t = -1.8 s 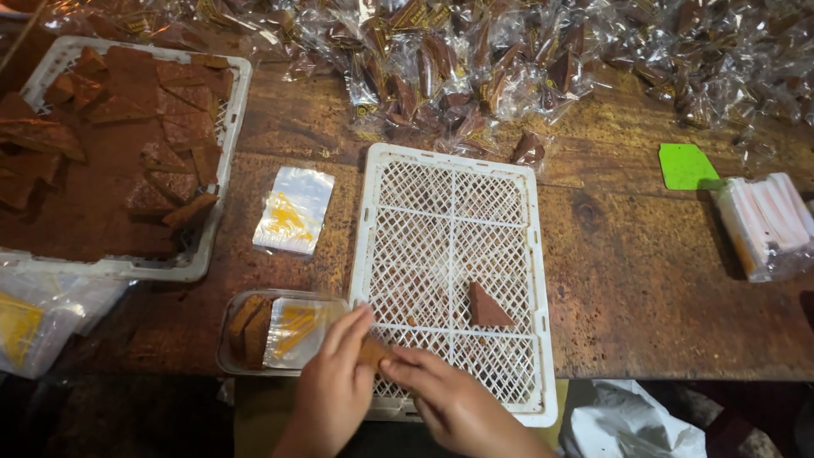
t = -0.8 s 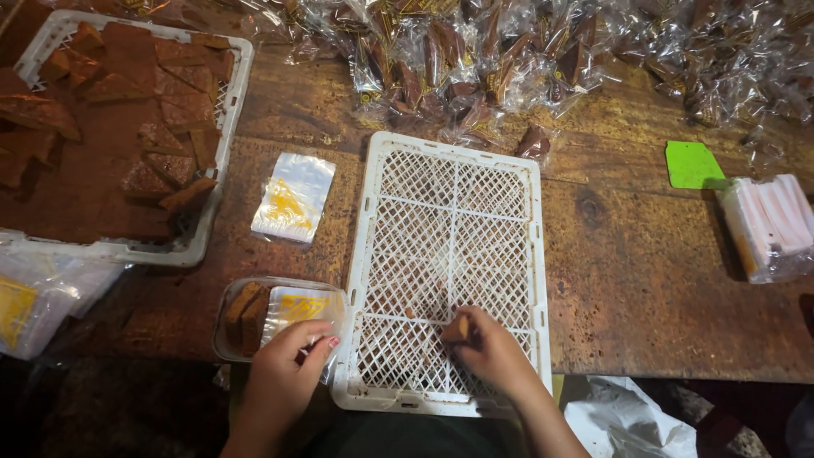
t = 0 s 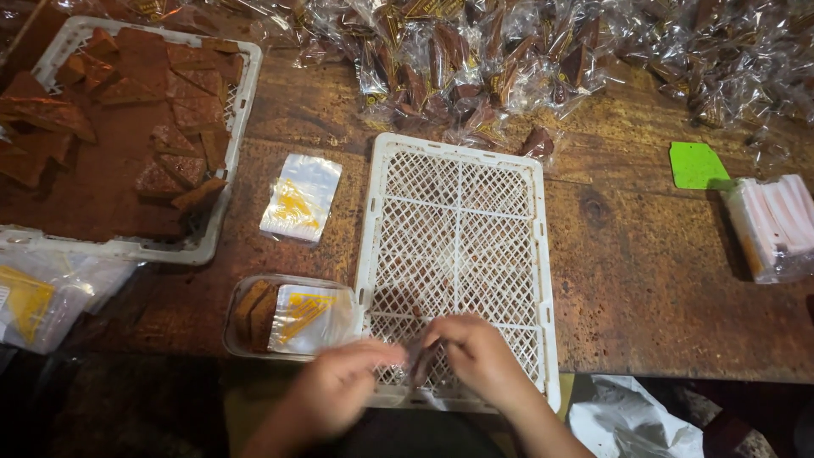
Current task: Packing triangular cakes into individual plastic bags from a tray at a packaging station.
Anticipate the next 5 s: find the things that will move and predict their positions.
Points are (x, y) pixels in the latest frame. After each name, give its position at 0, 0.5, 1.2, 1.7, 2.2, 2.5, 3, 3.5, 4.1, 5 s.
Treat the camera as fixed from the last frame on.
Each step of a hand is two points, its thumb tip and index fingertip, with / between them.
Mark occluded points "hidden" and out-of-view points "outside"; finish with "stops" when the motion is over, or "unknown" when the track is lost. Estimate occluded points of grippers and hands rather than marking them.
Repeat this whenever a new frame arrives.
white plastic tray of cakes: (117, 137) (117, 137) (117, 137) (110, 131) (142, 154) (161, 169) (152, 151) (219, 182) (260, 194) (361, 233)
loose pile of plastic bag packs: (48, 300) (48, 300) (48, 300) (48, 300) (56, 310) (36, 318) (42, 294) (42, 256) (58, 273) (58, 273)
triangular brown cake: (421, 360) (435, 337) hidden hidden hidden hidden hidden hidden hidden hidden
clear bag with yellow print: (415, 363) (433, 333) hidden hidden hidden hidden hidden hidden hidden hidden
left hand: (360, 377)/(396, 359) (174, 295)/(178, 281) (167, 279)/(174, 279) (116, 234)/(137, 234) (177, 226)/(183, 235) (231, 253)/(230, 267) (160, 311)/(47, 313) (67, 273)/outside (145, 280)/(169, 291) (210, 340)/(217, 323)
right hand: (451, 336)/(424, 347) (435, 344)/(446, 304) (493, 290)/(540, 234) (489, 341)/(507, 299) (429, 320)/(417, 294) (291, 241)/(273, 260) (233, 218)/(235, 217) (322, 189)/(323, 194) (358, 207)/(356, 210) (487, 333)/(475, 294)

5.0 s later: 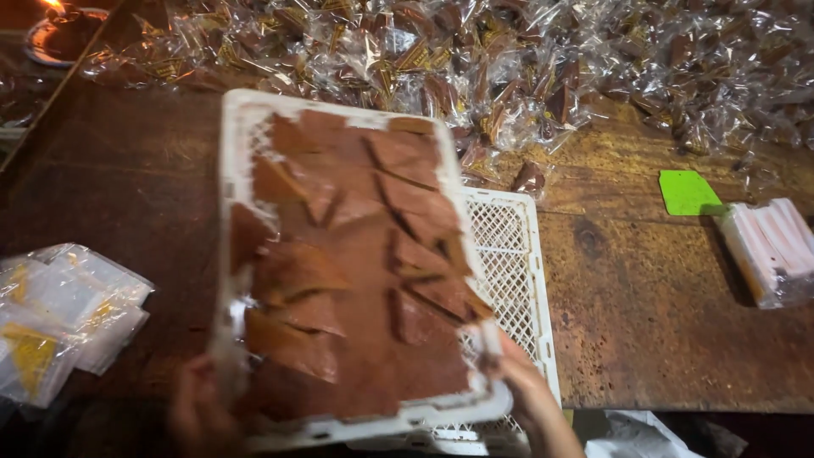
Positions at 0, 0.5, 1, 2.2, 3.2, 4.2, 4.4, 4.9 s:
white plastic tray of cakes: (354, 270) (466, 319) (455, 320) (454, 312) stops
triangular brown cake: hidden hidden hidden (418, 291) (393, 323) hidden hidden hidden
clear bag with yellow print: hidden (305, 358) (305, 358) (305, 358) (318, 345) hidden hidden hidden
triangular brown cake: hidden hidden hidden hidden hidden (381, 326) (373, 344) hidden
left hand: (209, 381)/(217, 363) (348, 379)/(349, 365) unknown
right hand: (481, 364)/(468, 324) (568, 409)/(567, 391) (556, 413)/(559, 393) (430, 312)/(417, 277) (436, 357)/(410, 343) (404, 338)/(387, 323) (388, 367)/(391, 350) (413, 356)/(414, 333)

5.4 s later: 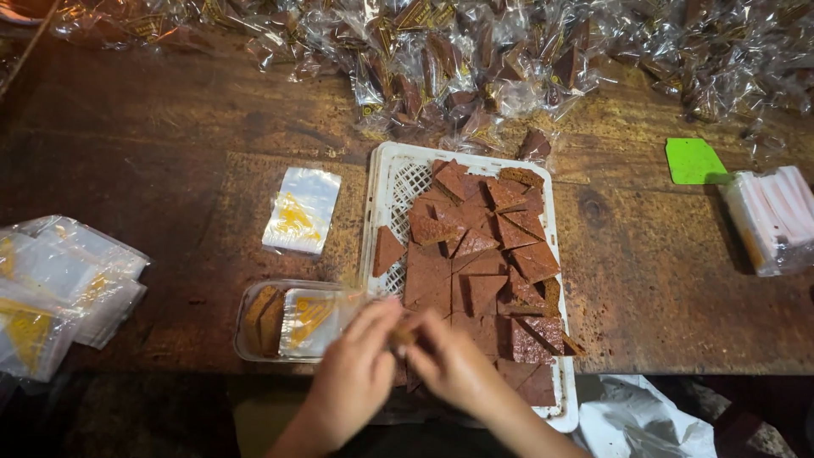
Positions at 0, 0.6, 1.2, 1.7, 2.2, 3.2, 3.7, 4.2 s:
triangular brown cake: (426, 346) (423, 339) (414, 328) hidden hidden hidden hidden hidden
clear bag with yellow print: hidden (326, 314) (408, 331) hidden hidden hidden hidden hidden
triangular brown cake: (398, 323) (398, 323) (401, 314) (404, 308) (422, 352) hidden hidden hidden
clear bag with yellow print: hidden hidden hidden (326, 314) (412, 348) hidden hidden hidden
clear bag with yellow print: hidden hidden hidden hidden (317, 320) (407, 320) hidden hidden
triangular brown cake: (429, 229) (429, 229) (429, 229) (429, 229) (429, 229) (429, 229) (424, 227) (434, 245)
clear bag with yellow print: hidden hidden hidden hidden hidden (312, 318) (330, 320) (325, 315)
left hand: (382, 353)/(405, 313) (343, 344)/(349, 337) (400, 370)/(430, 354) (349, 342)/(354, 336) (400, 378)/(426, 353) (402, 380)/(431, 345) (354, 346)/(354, 347) (346, 354)/(356, 338)
right hand: (408, 345)/(408, 327) (423, 360)/(422, 330) (437, 340)/(420, 326) (418, 318)/(407, 302) (429, 343)/(401, 329) (415, 339)/(417, 321) (438, 243)/(413, 216) (450, 263)/(441, 234)

